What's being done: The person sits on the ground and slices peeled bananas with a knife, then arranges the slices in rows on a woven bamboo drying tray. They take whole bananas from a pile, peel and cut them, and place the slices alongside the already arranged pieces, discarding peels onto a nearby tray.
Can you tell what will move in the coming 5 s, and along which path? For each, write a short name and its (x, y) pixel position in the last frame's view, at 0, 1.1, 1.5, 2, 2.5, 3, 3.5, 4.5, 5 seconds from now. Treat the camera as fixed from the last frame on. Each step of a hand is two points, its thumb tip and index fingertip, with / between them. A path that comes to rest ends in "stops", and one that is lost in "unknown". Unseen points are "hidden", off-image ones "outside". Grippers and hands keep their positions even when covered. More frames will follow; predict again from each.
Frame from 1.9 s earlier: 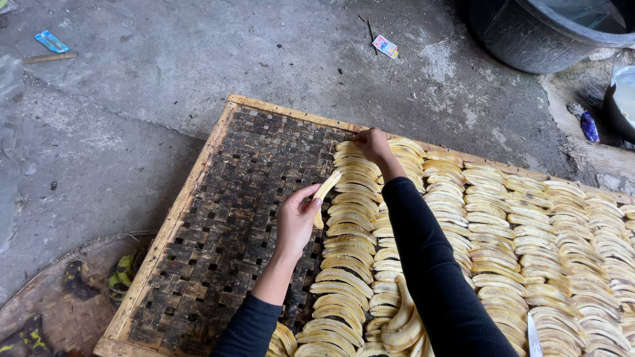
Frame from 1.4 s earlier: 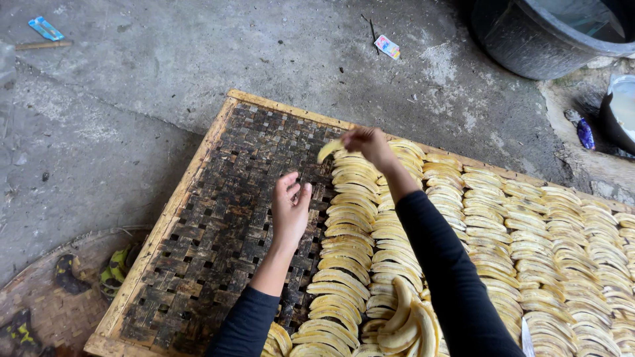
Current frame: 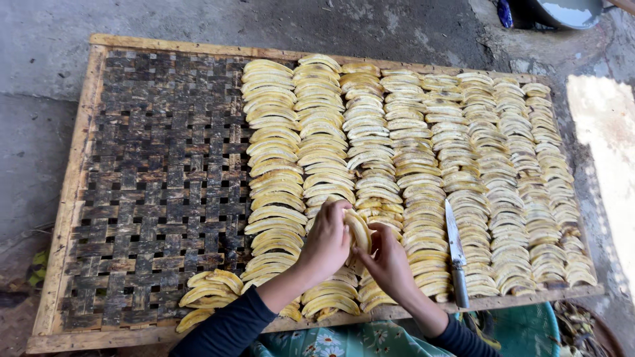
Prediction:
banana slice: (361, 232) (276, 57) (276, 61) (271, 55) (271, 55) (271, 55) (271, 55) hidden hidden
banana slice: (353, 230) (216, 187) (225, 206) (254, 222) (258, 241) hidden hidden hidden hidden
left hand: (345, 228)/(346, 207) (206, 179)/(209, 164) (215, 206)/(213, 191) (248, 214)/(246, 203) (262, 230)/(260, 223) (255, 225)/(251, 216) (154, 289)/(134, 270) (42, 254)/(30, 241) (44, 247)/(33, 238)
right hand: (359, 252)/(371, 230) (285, 46)/(283, 42) (289, 51)/(282, 49) (385, 118)/(386, 113) (426, 203)/(420, 195) (393, 221)/(391, 197) (374, 207)/(372, 199) (235, 198)/(227, 195) (262, 188)/(265, 172)

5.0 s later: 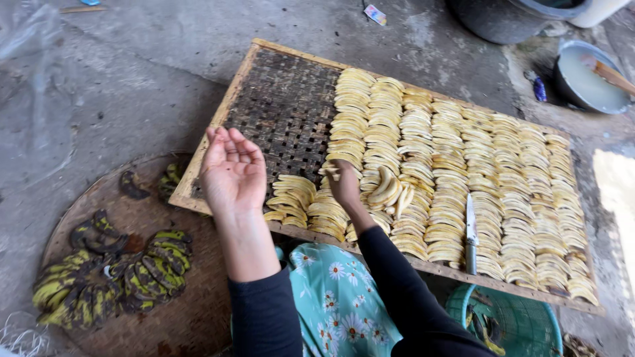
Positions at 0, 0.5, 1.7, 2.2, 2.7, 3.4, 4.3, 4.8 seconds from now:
banana slice: hidden hidden (404, 203) (405, 198) (346, 143) (301, 167) (300, 168) hidden
banana slice: hidden hidden hidden hidden (334, 150) (277, 148) (296, 159) (293, 158)
left hand: (216, 136)/(211, 130) (182, 147)/(176, 138) (196, 147)/(193, 139) (203, 143)/(199, 136) (338, 158)/(331, 139) (281, 137)/(281, 141) (284, 164)/(279, 148) (320, 156)/(316, 149)
right hand: (323, 167)/(329, 156) (412, 193)/(418, 188) (404, 193)/(419, 196) (398, 200)/(402, 202) (335, 148)/(339, 133) (308, 160)/(303, 154) (299, 153)/(298, 151) (387, 192)/(404, 195)

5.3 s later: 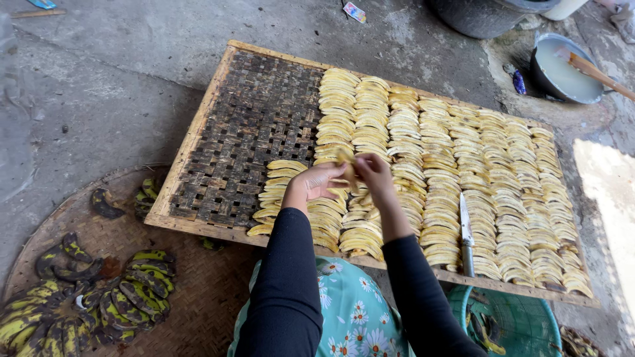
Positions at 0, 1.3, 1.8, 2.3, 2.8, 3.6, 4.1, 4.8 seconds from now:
banana slice: (349, 167) (270, 150) (293, 150) (295, 151) hidden hidden hidden hidden
banana slice: (347, 173) (260, 155) (264, 151) (283, 136) (296, 143) (296, 143) hidden hidden
banana slice: hidden hidden hidden hidden hidden (354, 168) (288, 133) (299, 136)
banana slice: hidden hidden hidden hidden hidden (352, 178) (250, 159) (289, 129)
left hand: (352, 160)/(354, 165) (257, 137)/(262, 140) (266, 146)/(266, 139) (264, 144)/(248, 147) (265, 147)/(255, 149) (337, 162)/(335, 155) (255, 149)/(243, 148) (272, 140)/(263, 147)
right hand: (354, 154)/(351, 152) (261, 154)/(256, 144) (291, 145)/(292, 141) (279, 124)/(278, 120) (362, 156)/(375, 146) (351, 161)/(350, 159) (273, 126)/(275, 120) (278, 110)/(275, 107)

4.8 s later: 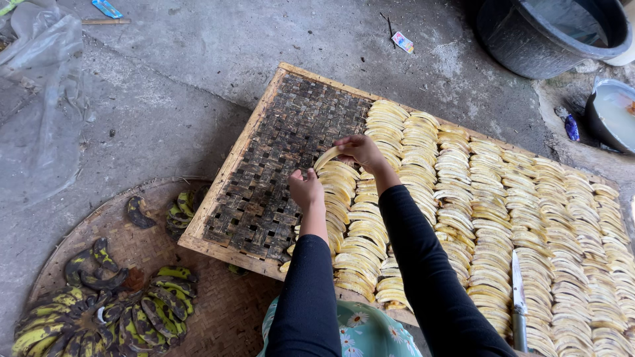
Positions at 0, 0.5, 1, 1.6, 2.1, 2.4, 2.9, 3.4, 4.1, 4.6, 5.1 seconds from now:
woven bamboo drying tray: (417, 213) (417, 213) (417, 213) (417, 213) (417, 213) (417, 213) (417, 213) (417, 213) (412, 209) (402, 211) (441, 225)
banana slice: hidden hidden (418, 230) (352, 174) (337, 152) (344, 154) (344, 154) (344, 154) hidden hidden hidden
banana slice: hidden hidden (413, 238) (343, 180) (295, 158) (296, 152) (292, 155) (340, 143) (391, 167) stops
left hand: (309, 164)/(298, 169) (308, 166)/(297, 166) (315, 164)/(308, 164) (343, 163)/(346, 164) (313, 152)/(312, 153) (278, 179)/(274, 178) (273, 183)/(268, 179) (242, 182)/(234, 180) (180, 190)/(177, 213) (143, 195)/(158, 223) (198, 199)/(208, 224)
right hand: (323, 138)/(319, 133) (336, 144)/(336, 138) (412, 219)/(438, 217) (345, 175)/(347, 162) (332, 144)/(328, 138) (299, 150)/(288, 123) (287, 155)/(280, 147) (345, 131)/(341, 124) (550, 320)/(578, 329) (548, 354)/(526, 351) outside

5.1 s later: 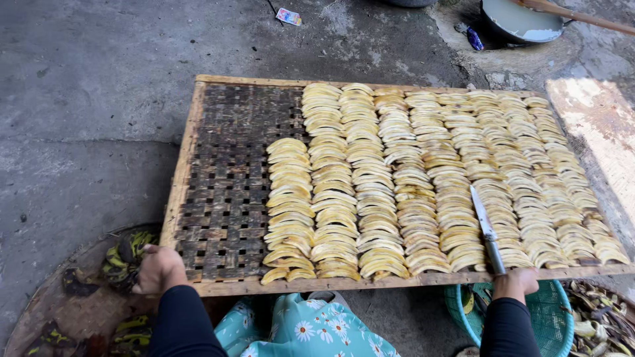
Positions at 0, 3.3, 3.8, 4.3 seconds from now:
bunch of green-black bananas: hidden (168, 336) outside (216, 341)
left hand: (144, 245)/(167, 264) (156, 329)/(139, 335) (198, 348)/(193, 355) (208, 345)/(199, 347)

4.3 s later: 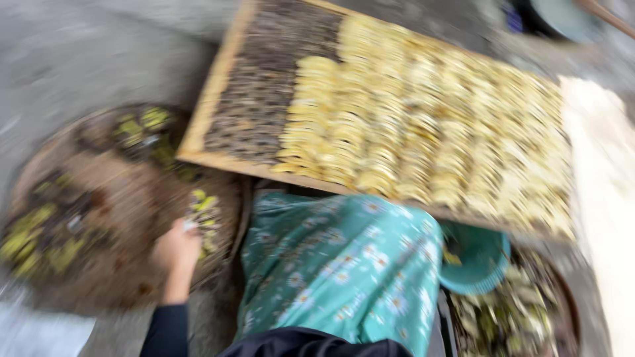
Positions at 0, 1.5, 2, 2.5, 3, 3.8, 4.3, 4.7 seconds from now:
kitchen knife: hidden outside outside outside outside (468, 350) (469, 305) (464, 310)
bunch of green-black bananas: (201, 224) (427, 352) (424, 346) (419, 332) (407, 328) (448, 356) stops
single unpeeled banana: hidden hidden hidden (403, 336) (396, 336) (413, 282) (459, 298) (458, 297)
left hand: (192, 228)/(184, 229) outside/(435, 329) outside (412, 328)/(411, 335) (406, 316)/(407, 340) (437, 277)/(440, 294) (455, 303)/(481, 291) (450, 299)/(476, 302)
right hand: (554, 333)/(553, 340) outside outside outside outside outside/(454, 341) (452, 324)/(500, 322) (445, 332)/(468, 313)

